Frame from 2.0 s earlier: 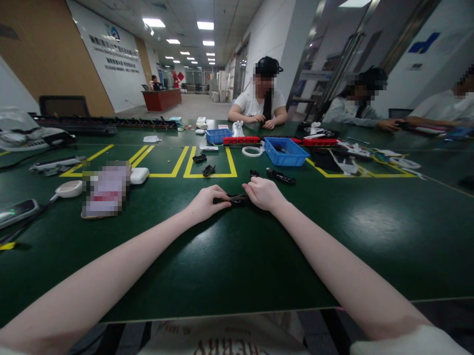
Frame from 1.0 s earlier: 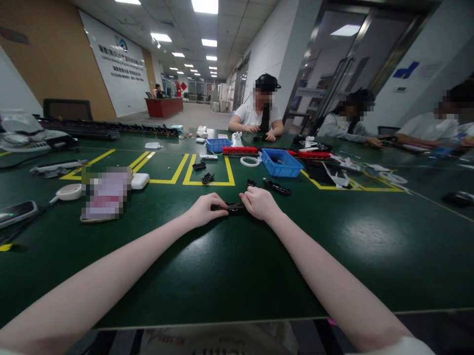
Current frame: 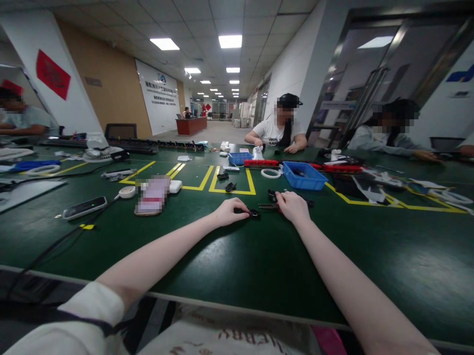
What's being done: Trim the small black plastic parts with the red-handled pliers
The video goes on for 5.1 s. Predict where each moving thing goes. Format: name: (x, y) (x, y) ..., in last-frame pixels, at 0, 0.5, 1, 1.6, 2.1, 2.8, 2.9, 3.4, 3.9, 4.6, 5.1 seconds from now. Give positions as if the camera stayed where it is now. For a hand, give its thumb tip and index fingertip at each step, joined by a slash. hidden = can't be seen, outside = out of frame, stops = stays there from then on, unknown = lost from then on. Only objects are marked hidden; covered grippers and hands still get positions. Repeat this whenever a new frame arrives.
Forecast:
red-handled pliers: (278, 206) (278, 206) (272, 210) stops
right hand: (277, 193)/(279, 202) (280, 199)/(285, 204) (275, 199)/(280, 207) (275, 198)/(278, 208) (274, 199)/(276, 208) stops

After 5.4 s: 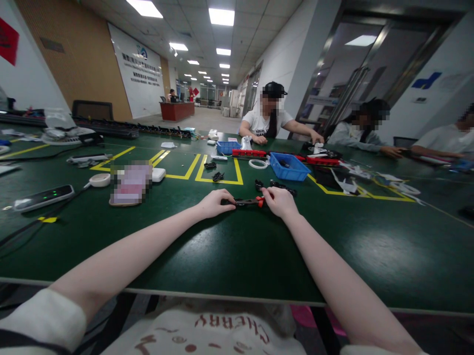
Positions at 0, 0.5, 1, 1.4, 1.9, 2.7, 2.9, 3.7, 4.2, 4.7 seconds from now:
right hand: (262, 188)/(266, 200) (261, 189)/(264, 199) (253, 197)/(255, 199) (251, 198)/(256, 200) (257, 193)/(260, 198) stops

